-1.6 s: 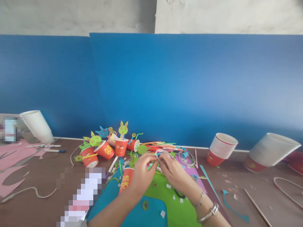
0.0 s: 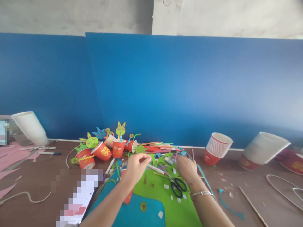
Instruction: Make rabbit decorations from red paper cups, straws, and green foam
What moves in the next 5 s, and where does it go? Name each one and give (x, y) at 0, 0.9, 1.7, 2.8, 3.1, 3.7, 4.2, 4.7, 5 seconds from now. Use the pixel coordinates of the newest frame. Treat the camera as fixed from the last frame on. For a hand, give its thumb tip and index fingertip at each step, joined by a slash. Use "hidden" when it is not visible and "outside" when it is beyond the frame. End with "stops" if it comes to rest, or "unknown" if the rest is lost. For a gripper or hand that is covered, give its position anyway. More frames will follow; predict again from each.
small green foam rabbit ear: (145, 180) (145, 180) (154, 162) (152, 160) (152, 160) (152, 160) (153, 162) (154, 161) (153, 159)
left hand: (150, 158)/(151, 160) (148, 161)/(151, 161) (156, 170)/(157, 171) (150, 161)/(154, 159) (151, 161)/(153, 159) (151, 159)/(150, 156) (152, 160)/(151, 162) (152, 159)/(150, 165) (150, 159)/(148, 163)
right hand: (180, 161)/(177, 163) (149, 182)/(145, 176) (156, 161)/(156, 160) (152, 162)/(154, 166) (152, 161)/(154, 167) (151, 162)/(152, 163) (153, 164)/(154, 169) (155, 161)/(156, 166) (156, 160)/(155, 163)

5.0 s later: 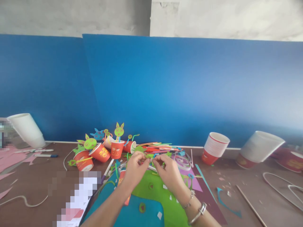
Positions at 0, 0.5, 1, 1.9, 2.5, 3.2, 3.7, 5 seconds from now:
red paper cup with green rabbit head and straws: (124, 184) (124, 184) (124, 184) (124, 184) (124, 187) (139, 202) (144, 204) (147, 205)
left hand: (148, 159)/(147, 164) (149, 162)/(150, 166) (149, 163)/(150, 167) (148, 164)/(148, 167) (126, 160)/(126, 160) (141, 167)/(141, 155) (146, 170)/(145, 156) (149, 169)/(146, 169)
right hand: (154, 161)/(153, 163) (154, 162)/(153, 168) (155, 163)/(153, 168) (157, 165)/(152, 161) (157, 164)/(157, 166) (155, 161)/(155, 163) (155, 162)/(156, 163) (154, 167)/(156, 160)

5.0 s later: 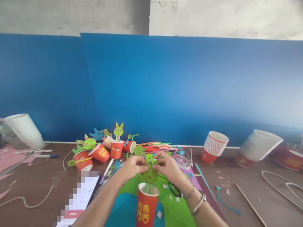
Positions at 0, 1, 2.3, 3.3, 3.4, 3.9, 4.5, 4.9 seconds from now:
red paper cup with green rabbit head and straws: (147, 204) (129, 194) (126, 203) stops
thin white tape roll: (181, 161) (181, 161) (160, 158) (157, 158) (157, 159) (159, 160) (177, 157) (182, 158)
small green foam rabbit ear: (153, 162) (134, 161) hidden hidden hidden hidden hidden hidden
left hand: (149, 169)/(146, 169) (129, 160)/(130, 150) (156, 170)/(155, 153) (152, 163)/(155, 159) (152, 162)/(155, 163) (151, 162)/(153, 166) (147, 153)/(150, 155) (147, 154)/(151, 155)
right hand: (154, 167)/(156, 160) (154, 187)/(151, 184) (162, 161)/(162, 167) (159, 164)/(155, 167) (158, 164)/(152, 166) (155, 163)/(157, 170) (174, 158)/(172, 160) (167, 160)/(165, 165)

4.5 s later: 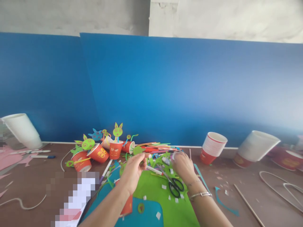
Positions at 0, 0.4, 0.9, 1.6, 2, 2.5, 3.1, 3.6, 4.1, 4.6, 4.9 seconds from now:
small green foam rabbit ear: hidden hidden (152, 160) (151, 165) (150, 166) (150, 165) (151, 164) (152, 161) (151, 161) (152, 160) (152, 158)
left hand: (146, 154)/(149, 155) (147, 155)/(150, 156) (151, 159)/(156, 160) (149, 172)/(153, 152) (149, 173)/(152, 151) (154, 172)/(153, 153) (152, 167)/(153, 169) (151, 162)/(151, 166) (152, 163)/(151, 167) (150, 162)/(150, 164) (150, 160)/(150, 164)
right hand: (173, 159)/(171, 160) (166, 161)/(164, 166) (155, 158)/(157, 165) (154, 167)/(152, 171) (155, 168)/(153, 171) (154, 165)/(153, 167) (154, 163)/(155, 167) (154, 161)/(155, 166) (156, 154)/(156, 165) (155, 160)/(152, 162) (155, 158)/(153, 163)

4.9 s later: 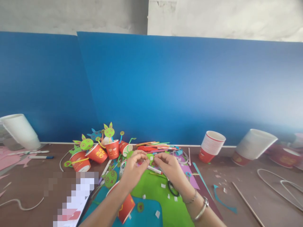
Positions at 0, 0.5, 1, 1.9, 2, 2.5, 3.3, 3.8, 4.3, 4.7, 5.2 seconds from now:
red paper cup with green rabbit head and straws: (123, 204) (123, 204) (123, 204) (123, 204) (123, 204) (123, 204) (134, 198) (139, 201) (139, 201) stops
small green foam rabbit ear: (151, 158) (151, 160) (152, 160) (155, 163) (153, 163) (153, 158) (150, 161) (150, 163) (149, 161) (150, 161) (149, 164)
left hand: (148, 160)/(149, 163) (149, 161)/(149, 164) (149, 162)/(150, 164) (144, 160)/(144, 164) (145, 160)/(144, 164) (123, 150)/(123, 154) (147, 172)/(146, 174) (150, 172)/(148, 174) stops
right hand: (153, 157)/(152, 162) (153, 160)/(149, 162) (155, 159)/(152, 164) (160, 165)/(156, 165) (156, 167)/(151, 163) (153, 160)/(154, 164) (153, 163)/(152, 163) (153, 163)/(152, 163) (151, 162)/(149, 159) (152, 163)/(149, 160) (151, 165)/(149, 168)

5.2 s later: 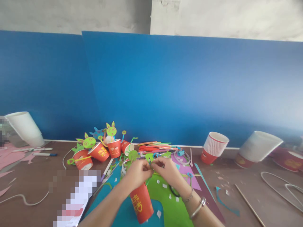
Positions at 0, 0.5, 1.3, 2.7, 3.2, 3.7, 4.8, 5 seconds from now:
red paper cup with green rabbit head and straws: (142, 202) (149, 193) (159, 193) (144, 176) (145, 175) (144, 172) (148, 167) (145, 168)
small green foam rabbit ear: (151, 163) hidden hidden (140, 143) (140, 143) (139, 144) hidden hidden
green foam circle with red marking: (142, 206) (142, 206) hidden hidden hidden (141, 206) (149, 180) (148, 185)
left hand: (152, 171)/(150, 174) (148, 177)/(136, 189) (158, 198)/(148, 183) (150, 180)/(138, 172) (148, 180)/(141, 171) (145, 176)/(139, 173) (149, 190)/(152, 176) (150, 188)/(153, 181)
right hand: (152, 165)/(151, 167) (159, 161)/(161, 167) (165, 162)/(168, 171) (167, 149)/(167, 161) (162, 152)/(165, 163) (147, 204)/(147, 205) (154, 181)/(150, 168) (154, 182)/(148, 169)

